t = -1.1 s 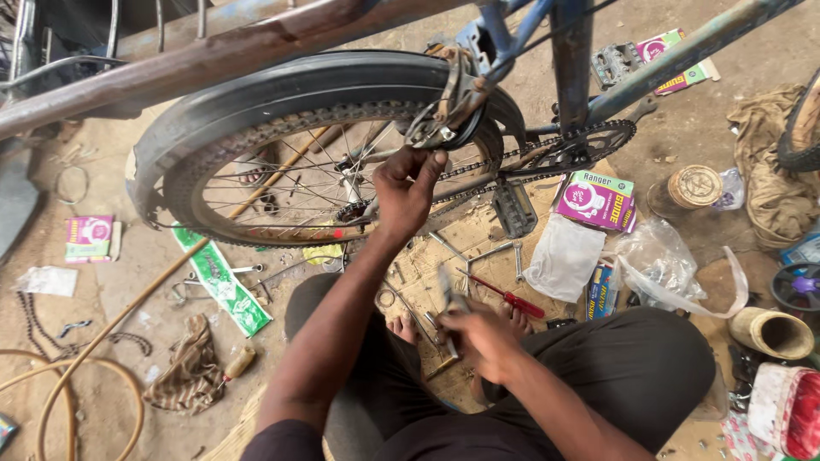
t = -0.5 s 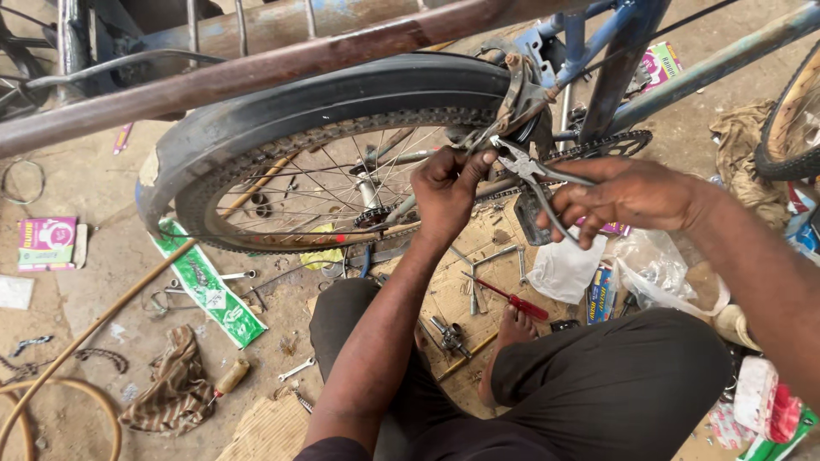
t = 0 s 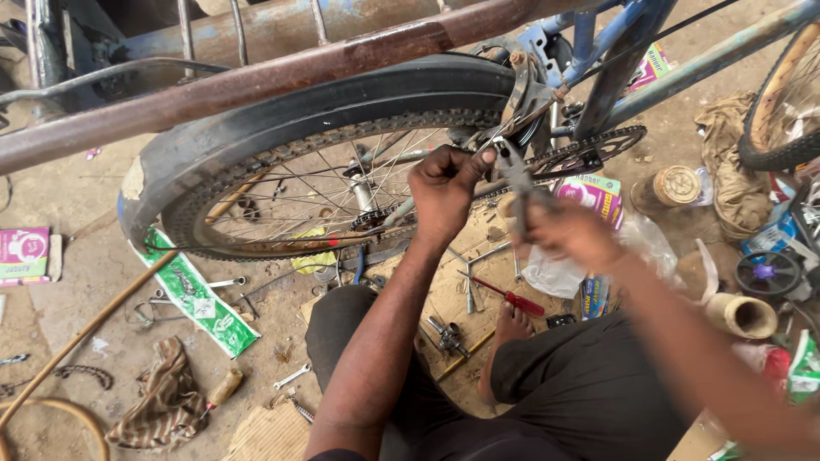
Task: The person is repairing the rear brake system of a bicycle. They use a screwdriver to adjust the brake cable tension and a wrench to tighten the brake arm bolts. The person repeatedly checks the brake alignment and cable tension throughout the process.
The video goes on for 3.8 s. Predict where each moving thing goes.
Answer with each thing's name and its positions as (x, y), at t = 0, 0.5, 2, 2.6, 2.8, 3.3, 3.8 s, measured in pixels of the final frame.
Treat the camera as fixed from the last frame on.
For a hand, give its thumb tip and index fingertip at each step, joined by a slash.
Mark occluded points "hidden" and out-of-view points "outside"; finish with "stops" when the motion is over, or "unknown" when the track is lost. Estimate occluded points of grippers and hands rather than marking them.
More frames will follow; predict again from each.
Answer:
metal pliers: (516, 181) (546, 177) (453, 310) (443, 302) stops
small steel socket wrench: (516, 262) (516, 262) (516, 262) (516, 262) (507, 260) (469, 295) (483, 287)
left hand: (488, 155)/(477, 173) (490, 153)/(474, 170) (475, 159)/(459, 176) (478, 154)/(456, 143) (481, 156)/(451, 135) (484, 152)/(455, 146) (487, 149)/(462, 154)
right hand: (529, 207)/(510, 215) (578, 192)/(539, 185) (454, 316)/(455, 310) (507, 267)/(517, 258) (505, 269)/(508, 267) (481, 295)/(481, 287) (483, 274)/(484, 270)

